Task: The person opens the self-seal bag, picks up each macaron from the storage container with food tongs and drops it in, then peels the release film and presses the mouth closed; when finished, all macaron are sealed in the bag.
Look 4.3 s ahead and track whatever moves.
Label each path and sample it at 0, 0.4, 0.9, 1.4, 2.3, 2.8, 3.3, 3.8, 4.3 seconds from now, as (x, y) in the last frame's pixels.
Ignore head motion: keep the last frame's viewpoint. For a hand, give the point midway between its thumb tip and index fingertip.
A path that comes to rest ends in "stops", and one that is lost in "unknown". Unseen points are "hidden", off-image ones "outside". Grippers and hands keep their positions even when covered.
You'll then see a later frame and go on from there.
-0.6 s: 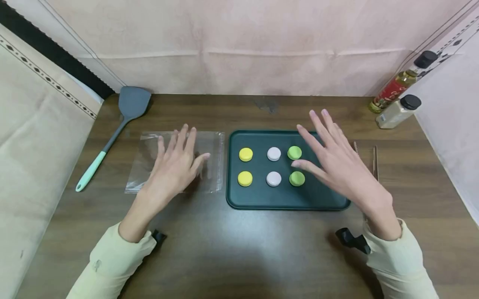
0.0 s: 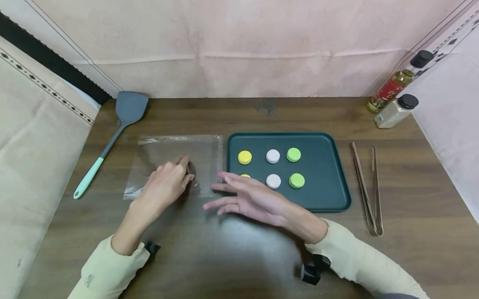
clear self-seal plastic bag: (177, 165) (177, 165) (177, 164) (179, 161) (177, 161) (174, 158) (174, 155) (177, 155) (179, 156)
left hand: (189, 172) (192, 182) (194, 181) (187, 176) (175, 159) (171, 154) (171, 150) (170, 154) (172, 156)
right hand: (219, 175) (219, 168) (204, 166) (186, 166) (185, 159) (182, 152) (184, 148) (201, 142) (340, 160)

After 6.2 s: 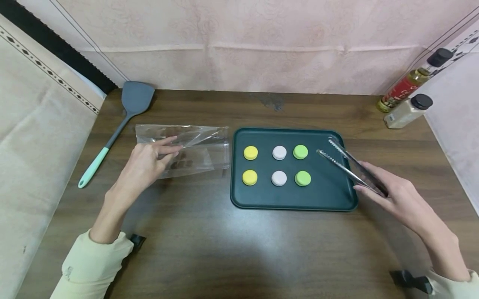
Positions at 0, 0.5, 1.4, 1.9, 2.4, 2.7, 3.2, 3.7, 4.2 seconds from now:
metal food tongs: (356, 173) (339, 170) (336, 165) (283, 159) (239, 155) (222, 154) (197, 155) (190, 156) (188, 155)
green macaron: (300, 152) (300, 152) (300, 149) (246, 152) (204, 154) (187, 155) (173, 157) (160, 159) hidden
right hand: (355, 176) (339, 176) (336, 171) (288, 163) (240, 158) (222, 155) (201, 155) (188, 158) (185, 159)

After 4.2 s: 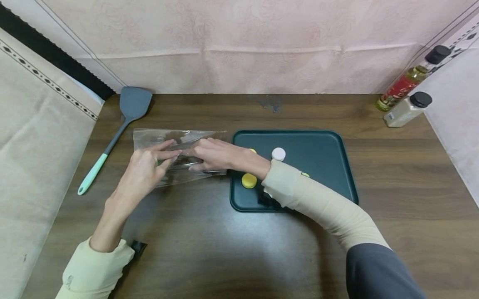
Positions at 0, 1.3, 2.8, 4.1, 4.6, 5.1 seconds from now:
metal food tongs: (186, 159) (325, 175) (313, 174) (222, 158) (208, 156) (195, 157)
green macaron: (305, 175) (305, 175) (278, 168) (189, 157) (176, 155) (169, 152)
right hand: (184, 163) (331, 181) (316, 179) (221, 160) (204, 158) (192, 158)

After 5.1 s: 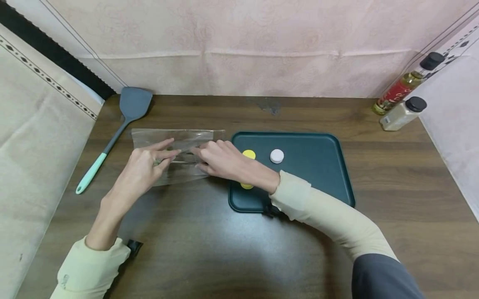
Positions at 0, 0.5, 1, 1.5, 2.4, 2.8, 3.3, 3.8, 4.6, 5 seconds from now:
metal food tongs: (195, 157) (188, 155) (185, 154) (208, 154) (313, 189) (310, 194) (309, 195) (305, 188) (263, 167) (236, 159)
green macaron: (169, 151) (162, 148) (156, 145) (157, 147) (162, 152) stops
white macaron: (276, 182) (276, 182) (276, 182) (276, 182) (276, 182) (276, 182) (276, 182) (271, 178) (230, 161) (204, 157)
right hand: (191, 158) (191, 155) (185, 152) (206, 155) (314, 196) (313, 199) (310, 199) (306, 194) (267, 173) (238, 162)

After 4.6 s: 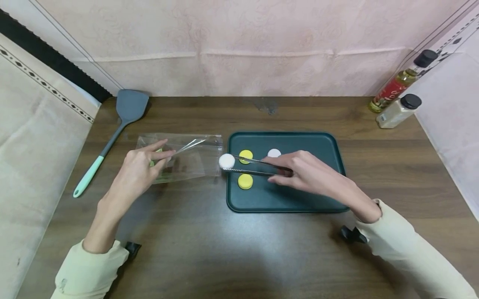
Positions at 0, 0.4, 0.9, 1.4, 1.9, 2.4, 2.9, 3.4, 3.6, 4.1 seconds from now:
metal food tongs: (260, 167) (233, 160) (213, 162) (200, 162) (197, 162) (210, 160) (260, 164) (306, 161) (309, 161) (305, 164)
white macaron: (227, 161) (201, 158) (181, 161) (168, 163) stops
right hand: (264, 173) (235, 162) (214, 163) (198, 163) (195, 163) (210, 161) (265, 168) (307, 167) (311, 166) (307, 170)

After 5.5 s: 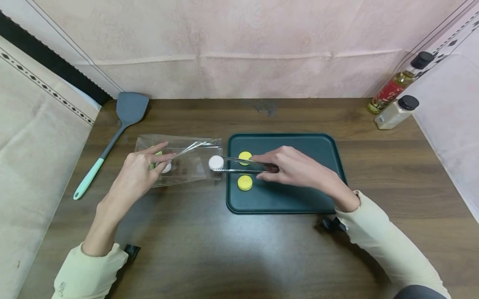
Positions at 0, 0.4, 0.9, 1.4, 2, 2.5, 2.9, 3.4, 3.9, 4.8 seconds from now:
metal food tongs: (249, 166) (232, 160) (210, 157) (203, 155) (201, 154) (233, 157) (281, 174) (287, 185) (277, 188) (258, 169)
white macaron: (216, 163) (201, 158) (177, 155) (170, 150) stops
yellow macaron: (245, 183) (245, 183) (245, 183) (245, 183) (245, 183) (245, 183) (245, 183) (245, 183) (244, 184) (224, 164)
right hand: (253, 170) (235, 163) (208, 159) (199, 156) (197, 156) (238, 161) (285, 178) (291, 188) (280, 190) (261, 173)

